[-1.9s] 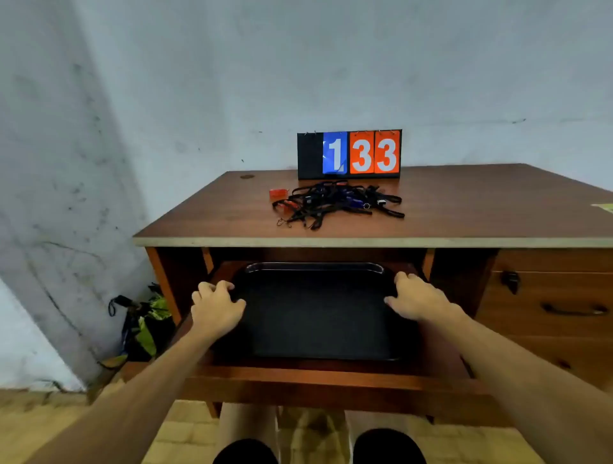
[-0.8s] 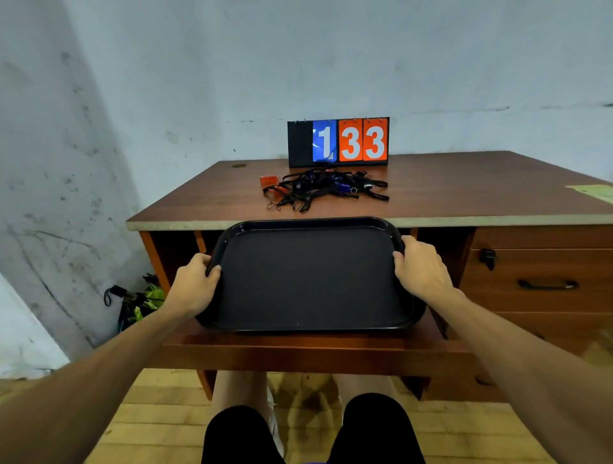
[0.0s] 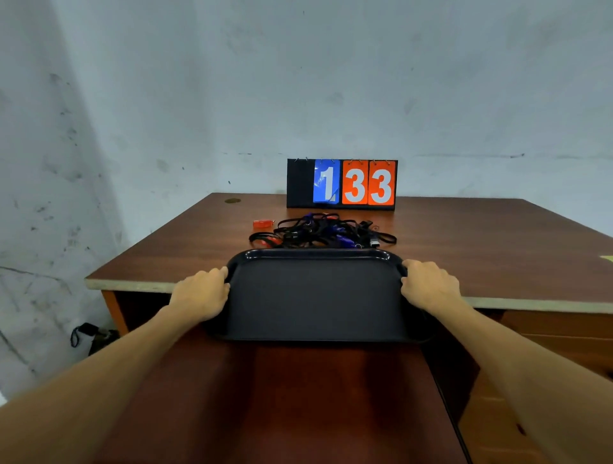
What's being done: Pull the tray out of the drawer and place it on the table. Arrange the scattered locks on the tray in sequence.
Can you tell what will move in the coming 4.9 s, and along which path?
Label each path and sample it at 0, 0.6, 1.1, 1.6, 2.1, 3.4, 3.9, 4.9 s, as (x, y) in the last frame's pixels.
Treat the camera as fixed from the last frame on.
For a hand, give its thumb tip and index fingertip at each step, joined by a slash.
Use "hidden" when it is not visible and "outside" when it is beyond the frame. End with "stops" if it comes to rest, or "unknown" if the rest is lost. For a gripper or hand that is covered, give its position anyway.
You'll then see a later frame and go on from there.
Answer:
black plastic tray: (316, 297) (322, 258) (321, 254) (315, 250) stops
red whistle-shaped lock: (262, 225) (262, 225) (262, 225) (262, 225) (265, 223) (265, 204) (272, 240) (273, 238)
blue whistle-shaped lock: (347, 241) (347, 241) (347, 241) hidden hidden (300, 240) (295, 239) (284, 240)
left hand: (227, 278)/(225, 271) (250, 252)/(247, 243) (258, 245)/(252, 236) (258, 217)/(261, 216) (262, 224)/(261, 219) (261, 206)/(259, 199) (269, 231)/(273, 224) (272, 238)/(279, 228)
right hand: (408, 277)/(407, 271) (399, 250)/(397, 243) (385, 238)/(387, 231) (343, 218)/(344, 217) (342, 222)/(345, 224) (282, 235)/(284, 233) (281, 239)/(285, 230) (277, 239)/(279, 232)

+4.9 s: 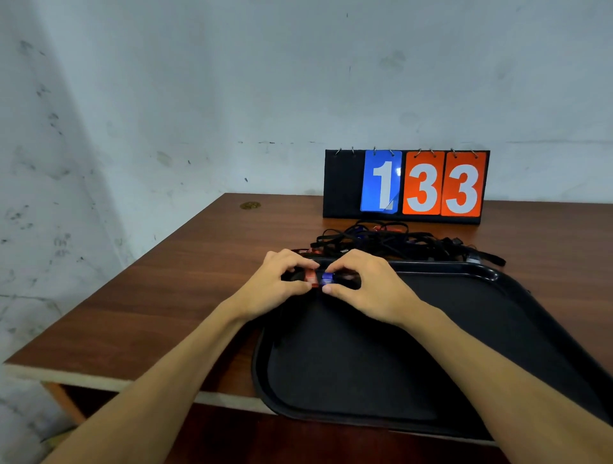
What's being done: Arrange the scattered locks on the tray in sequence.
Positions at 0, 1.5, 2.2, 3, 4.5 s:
left hand: (311, 282)/(322, 263) (316, 249)/(319, 247) (299, 225)/(303, 227) (301, 229)/(299, 213) (310, 228)/(308, 223)
right hand: (321, 286)/(323, 271) (356, 263)/(348, 258) (359, 258)/(352, 250) (380, 228)/(381, 227) (358, 261)/(352, 253)

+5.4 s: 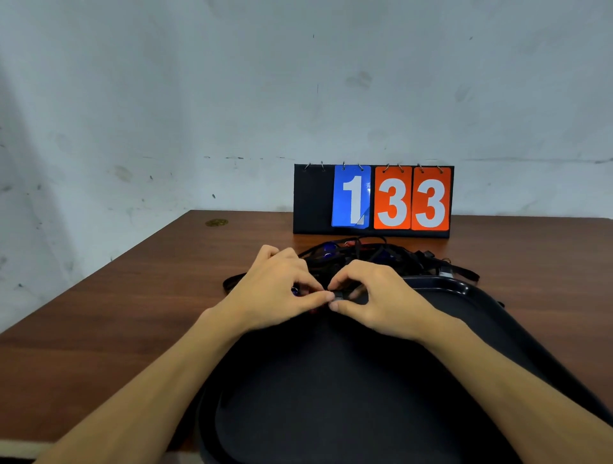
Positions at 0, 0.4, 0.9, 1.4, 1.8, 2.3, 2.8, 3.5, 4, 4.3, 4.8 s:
red whistle-shaped lock: (300, 285) (317, 303) stops
black and silver whistle-shaped lock: (339, 295) (335, 302) (325, 302) (326, 302) (326, 298) (328, 304) stops
blue whistle-shaped lock: (329, 250) (329, 250) (329, 250) (329, 250) (329, 250) (329, 250) (329, 246) (320, 238) (314, 232) (329, 192) (355, 285)
red whistle-shaped lock: (352, 242) (352, 242) (352, 242) (352, 242) (352, 242) (352, 242) (352, 242) (355, 223) (357, 211) (365, 186) (406, 289)
left hand: (337, 291)/(329, 293) (301, 270)/(310, 262) (280, 309)/(292, 290) (288, 315)/(293, 293) (289, 310)/(291, 277) (262, 254)/(270, 256) (327, 231)/(324, 237) (323, 243)/(325, 244) (315, 214)/(318, 210) (325, 183)/(323, 177) (356, 277)/(359, 266)
right hand: (326, 303)/(325, 284) (315, 307)/(312, 282) (308, 309)/(301, 287) (310, 312)/(303, 290) (316, 302)/(313, 279) (354, 252)/(348, 246) (355, 227)/(353, 228) (346, 233)/(347, 231) (359, 201)/(357, 204) (371, 179)/(369, 181) (383, 294)/(384, 288)

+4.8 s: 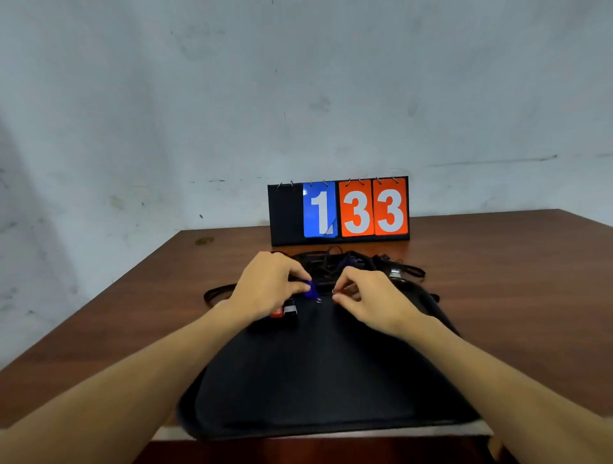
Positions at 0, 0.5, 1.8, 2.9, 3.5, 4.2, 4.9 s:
blue whistle-shaped lock: (310, 290) (313, 307) (301, 308) stops
red whistle-shaped lock: (343, 291) (341, 302) (322, 303) (314, 309) stops
blue whistle-shaped lock: (351, 260) (351, 260) hidden hidden hidden hidden (352, 243)
black and silver whistle-shaped lock: (395, 273) (395, 273) hidden hidden (392, 273) (397, 266) (393, 253)
left hand: (310, 284)/(313, 274) (319, 317)/(318, 287) (308, 318)/(305, 296) (299, 294)/(303, 282) (358, 241)/(359, 246) (350, 263)/(347, 254) (363, 237)/(357, 229)
right hand: (334, 296)/(335, 291) (326, 305)/(335, 299) (318, 307)/(311, 287) (329, 276)/(324, 266) (387, 262)/(382, 263) (400, 254)/(403, 252) (399, 248)/(398, 237)

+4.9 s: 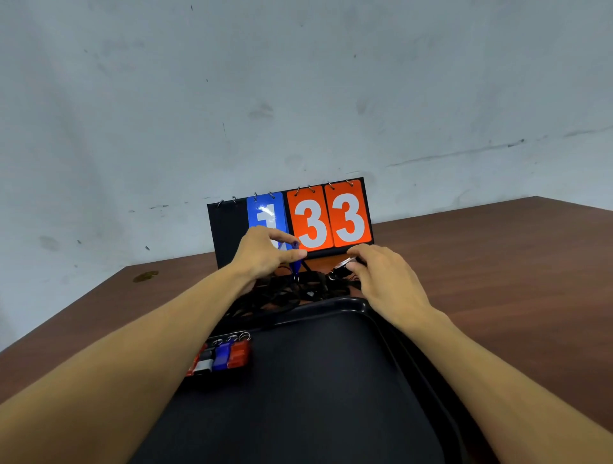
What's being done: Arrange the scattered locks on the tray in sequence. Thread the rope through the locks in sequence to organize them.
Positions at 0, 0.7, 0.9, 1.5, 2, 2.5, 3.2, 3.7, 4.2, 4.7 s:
blue whistle-shaped lock: (295, 260) (279, 245) (282, 270) (266, 344) (261, 350) (255, 348) stops
black and silver whistle-shaped lock: (345, 267) (335, 272) (324, 278) (312, 340) (278, 345) (270, 346) stops
black rope: hidden hidden hidden hidden hidden hidden hidden (219, 315) (217, 277) (228, 230)
left hand: (306, 251)/(300, 242) (281, 231)/(273, 225) (289, 262)/(284, 249) (279, 361)/(289, 320) (189, 355)/(200, 336) (162, 350)/(174, 333) (164, 350)/(172, 328) (161, 346)/(166, 324) (149, 357)/(164, 330) (203, 275)/(185, 226)
right hand: (348, 259)/(347, 246) (339, 264)/(338, 256) (329, 274)/(324, 258) (299, 357)/(292, 323) (260, 363)/(261, 321) (250, 356)/(248, 327) (248, 359)/(246, 330) (212, 320)/(226, 304) (214, 252)/(223, 256) (243, 172)/(231, 182)

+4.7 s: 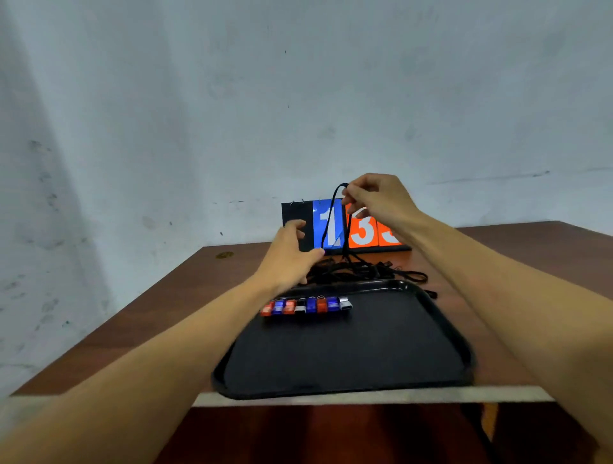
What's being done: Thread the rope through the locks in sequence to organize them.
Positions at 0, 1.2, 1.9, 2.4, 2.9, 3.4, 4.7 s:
black rope: (337, 222) (372, 240) (343, 252) (320, 311) (380, 327) (392, 334) (368, 318)
left hand: (321, 247)/(306, 217) (346, 187)/(358, 212) (308, 171)/(323, 197) (282, 326)/(287, 333) (362, 309)/(370, 314) (386, 325)/(390, 328) (307, 249)/(309, 254)
right hand: (350, 188)/(345, 194) (413, 214)/(409, 226) (342, 239)/(340, 273) (325, 254)/(326, 301) (398, 260)/(383, 283) (402, 305)/(421, 308) (312, 242)/(325, 228)

